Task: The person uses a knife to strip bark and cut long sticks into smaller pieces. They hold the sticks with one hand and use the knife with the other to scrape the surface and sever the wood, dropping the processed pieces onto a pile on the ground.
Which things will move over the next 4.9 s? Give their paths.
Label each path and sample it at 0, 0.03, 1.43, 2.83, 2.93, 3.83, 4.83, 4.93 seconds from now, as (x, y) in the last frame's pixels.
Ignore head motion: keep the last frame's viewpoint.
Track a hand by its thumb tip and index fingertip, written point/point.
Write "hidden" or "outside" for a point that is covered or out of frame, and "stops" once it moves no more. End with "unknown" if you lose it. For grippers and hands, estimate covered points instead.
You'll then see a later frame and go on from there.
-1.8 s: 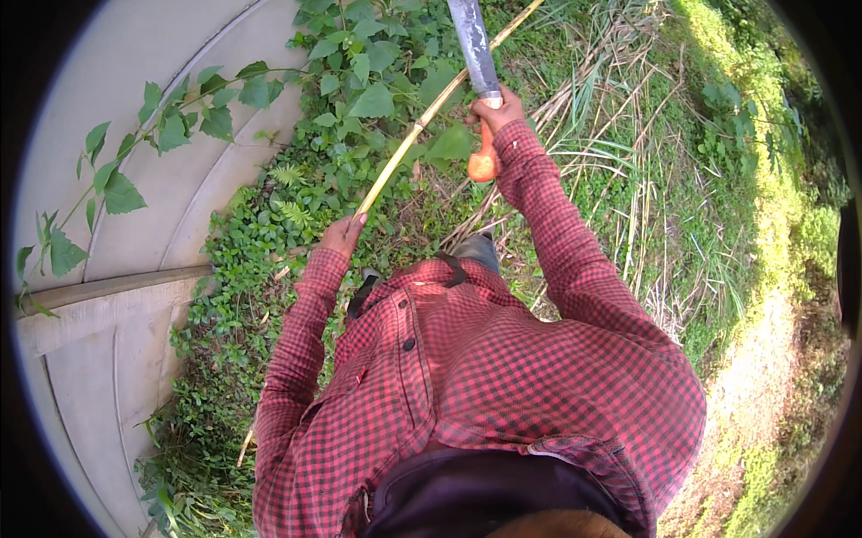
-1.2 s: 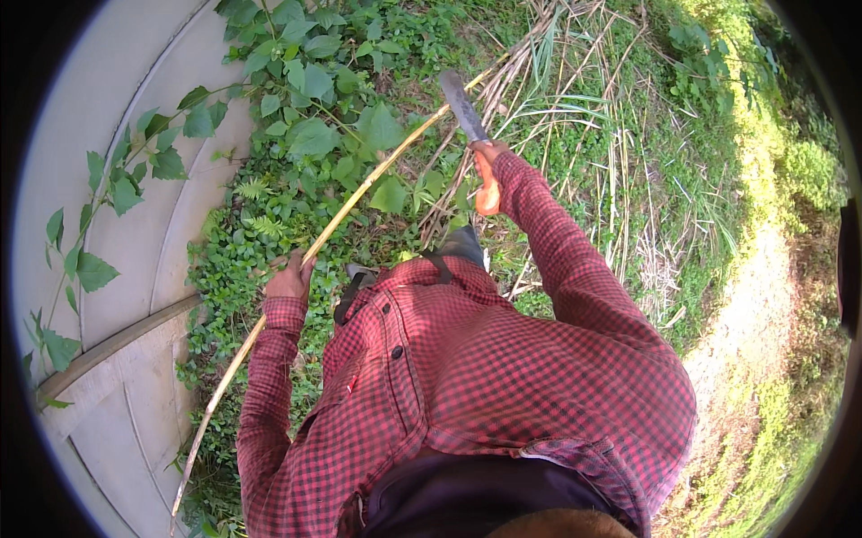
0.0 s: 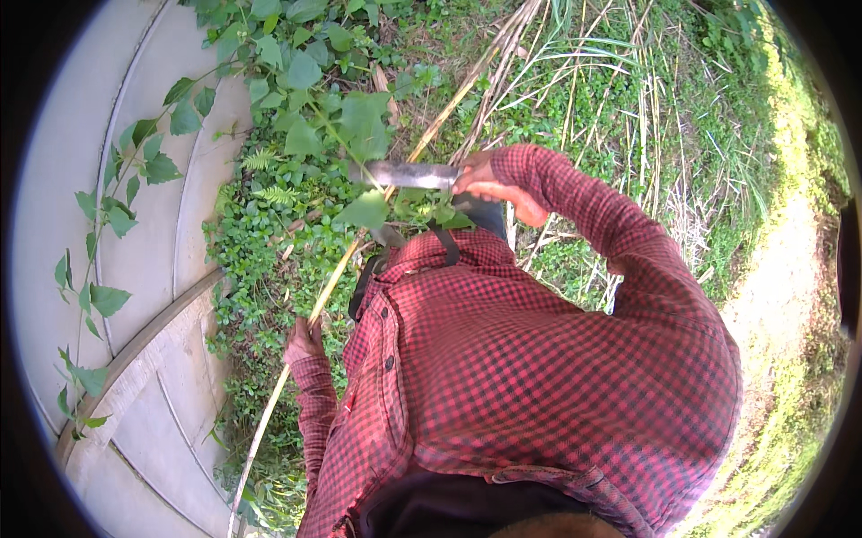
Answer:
machete with orange handle: (442, 176) (439, 180) (447, 84) (461, 35) (434, 57) (420, 49) (460, 101) (455, 132)
long yellow cane stalk: (361, 235) (358, 238) (417, 118) (330, 106) (322, 115) (323, 132) (374, 155) (380, 156)
left hand: (315, 322)/(304, 328) (317, 321)/(306, 327) (397, 173)/(398, 178) (297, 201)/(297, 241) (301, 207)/(300, 246) (300, 219)/(304, 251) (353, 226)/(349, 243) (358, 225)/(356, 238)
right hand: (460, 181)/(467, 183) (458, 192)/(464, 191) (446, 111)/(448, 91) (454, 57)/(457, 52) (441, 70)/(440, 64) (415, 74)/(419, 60) (448, 86)/(448, 95) (445, 122)/(446, 129)

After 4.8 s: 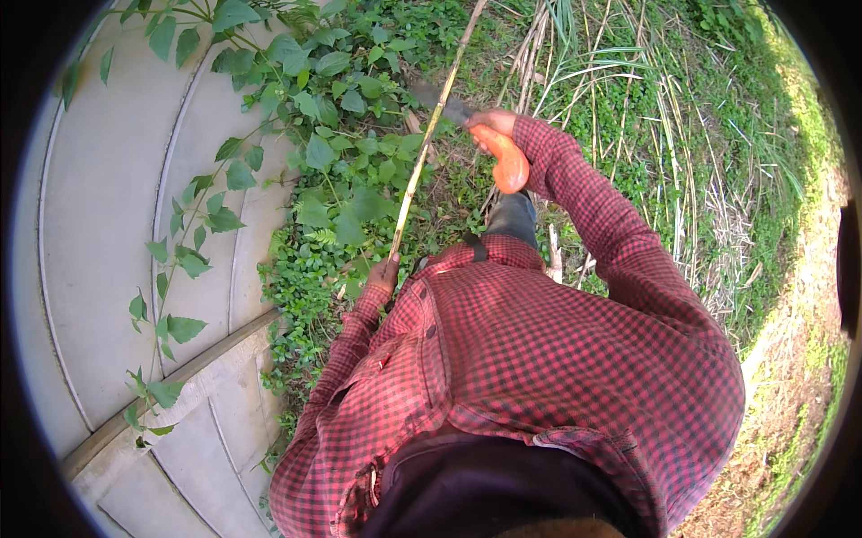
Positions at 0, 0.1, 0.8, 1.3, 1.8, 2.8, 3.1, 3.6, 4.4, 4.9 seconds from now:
machete with orange handle: (478, 130) (478, 159) (511, 144) (491, 179) (514, 152) (541, 112) (545, 87) (547, 84) (511, 126) (516, 126)
long yellow cane stalk: (411, 191) (416, 191) (436, 236) (433, 236) (451, 244) (458, 248) (448, 265) (449, 265) (443, 270) (443, 261)
left hand: (398, 256)/(396, 274) (402, 255)/(402, 269) (428, 263)/(419, 267) (423, 268)/(417, 271) (401, 335)/(405, 351) (400, 364)/(400, 369) (395, 368)/(395, 374) (392, 375)/(392, 382) (389, 371)/(389, 377) (388, 365)/(387, 372)
right hand: (465, 118)/(467, 127) (467, 152)/(470, 158) (516, 148)/(522, 153) (501, 187)/(497, 186) (516, 163)/(519, 161) (537, 112)/(552, 121) (543, 86)/(554, 96) (541, 87)/(547, 97) (510, 135)/(512, 138) (513, 146)/(517, 149)

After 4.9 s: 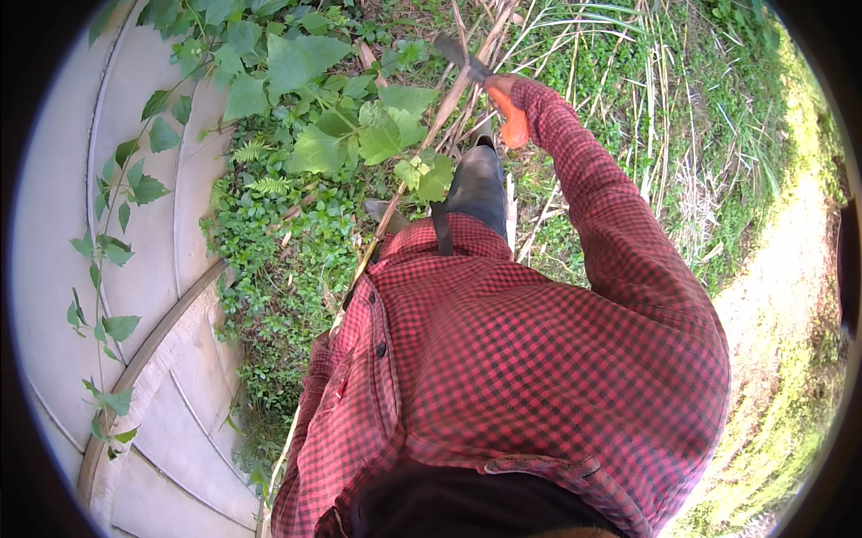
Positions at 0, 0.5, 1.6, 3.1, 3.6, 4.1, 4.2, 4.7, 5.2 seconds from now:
machete with orange handle: (483, 77) (471, 118) (483, 67) (455, 135) (467, 166) (387, 156) (388, 175) (479, 100) (500, 108)
long yellow cane stalk: (389, 213) (381, 200) (381, 180) (361, 204) (346, 209) (356, 214) (373, 190) (496, 59) (492, 86)
left hand: (334, 326)/(334, 331) (326, 291)/(322, 298) (318, 285)/(321, 287) (344, 250)/(334, 250) (326, 264)/(327, 271) (313, 304)/(323, 319) (319, 283)/(328, 300) (370, 196)/(374, 210) (368, 270)/(373, 273)
right hand: (477, 99)/(481, 102) (461, 118)/(466, 117) (464, 78)/(476, 70) (453, 149)/(462, 140) (448, 175)/(453, 170) (389, 136)/(371, 140) (385, 127)/(356, 134) (463, 113)/(460, 105) (487, 118)/(480, 114)

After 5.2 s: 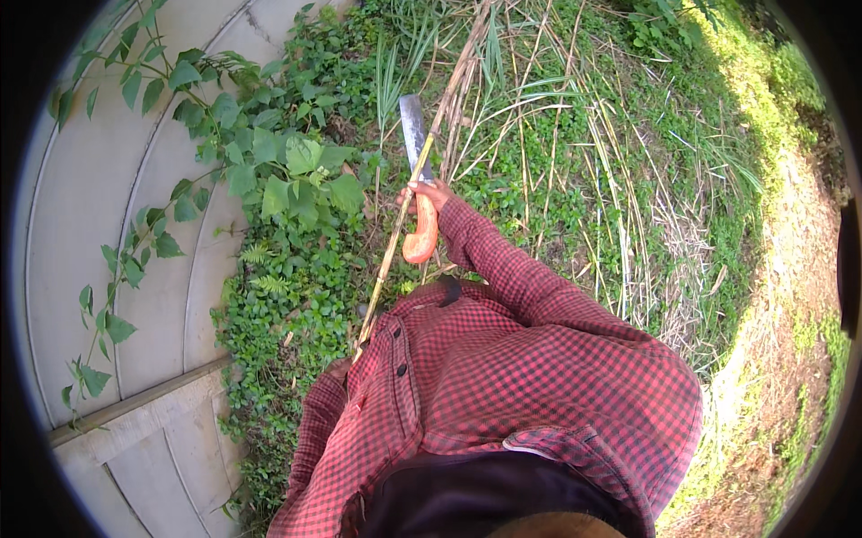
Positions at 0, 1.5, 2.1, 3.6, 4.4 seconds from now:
machete with orange handle: (422, 175) (416, 190) (477, 192) (475, 155) (455, 163)
long yellow cane stalk: (420, 164) (402, 184) (410, 192) (412, 231) (405, 231)
left hand: (346, 346)/(353, 352) (391, 276)/(392, 288) (390, 278)/(394, 281) (411, 302)/(414, 315) (411, 264)/(401, 278)
right hand: (411, 183)/(410, 184) (405, 203)/(407, 193) (465, 209)/(470, 201) (472, 165)/(481, 165) (448, 178)/(447, 179)

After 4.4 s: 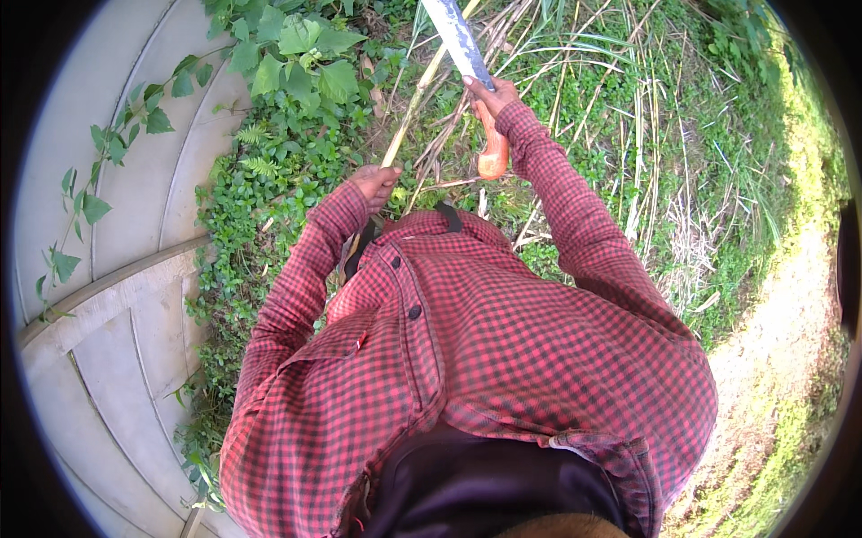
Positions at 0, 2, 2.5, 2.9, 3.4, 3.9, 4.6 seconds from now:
machete with orange handle: (478, 75) (565, 75) (536, 131) (569, 80) (506, 142) (494, 146) (568, 110)
long yellow cane stalk: (401, 132) (453, 152) (453, 196) (456, 189) (449, 199) (442, 194) (456, 103)
left hand: (399, 168)/(384, 181) (419, 207)/(408, 212) (422, 229)/(420, 226) (423, 225)/(421, 224) (425, 225)/(423, 223) (422, 217)/(421, 213) (440, 123)/(440, 121)
right hand: (465, 89)/(465, 91) (552, 84)/(571, 98) (540, 136)/(562, 140) (559, 90)/(578, 96) (508, 145)/(534, 150) (488, 152)/(520, 161) (550, 121)/(550, 118)

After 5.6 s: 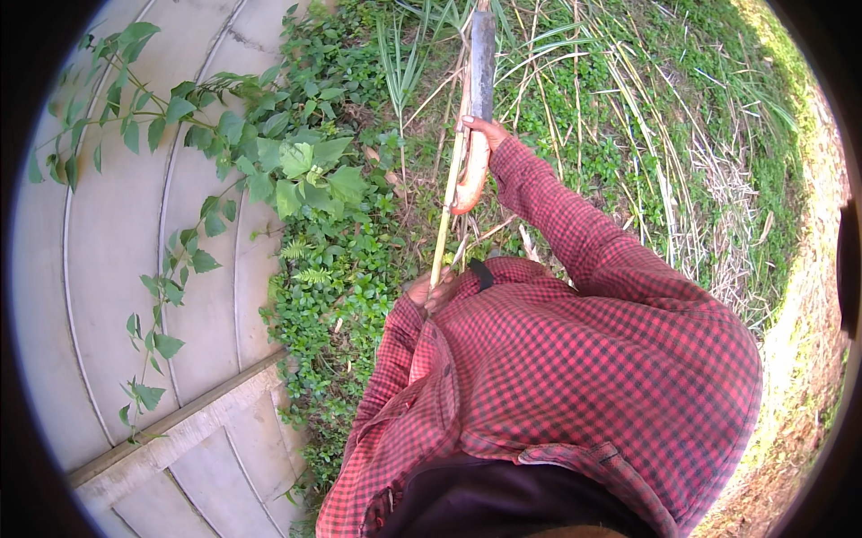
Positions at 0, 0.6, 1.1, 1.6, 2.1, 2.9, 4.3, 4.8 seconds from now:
machete with orange handle: (480, 108) (495, 152) (516, 81) (499, 100) (470, 126) (491, 112) (452, 84) (468, 82)
long yellow cane stalk: (454, 175) (451, 164) (446, 139) (438, 152) (424, 161) (372, 178) (395, 180) (393, 191)
left hand: (440, 265)/(445, 281) (420, 255)/(435, 260) (417, 261)/(432, 275) (417, 269)/(426, 285) (410, 265)/(416, 284) (379, 223)/(376, 239) (389, 267)/(398, 285) (390, 273)/(395, 294)
right hand: (465, 120)/(461, 123) (480, 158)/(485, 161) (510, 69)/(502, 72) (487, 96)/(486, 97) (467, 127)/(445, 114) (481, 126)/(479, 129) (440, 91)/(446, 91) (453, 89)/(462, 91)

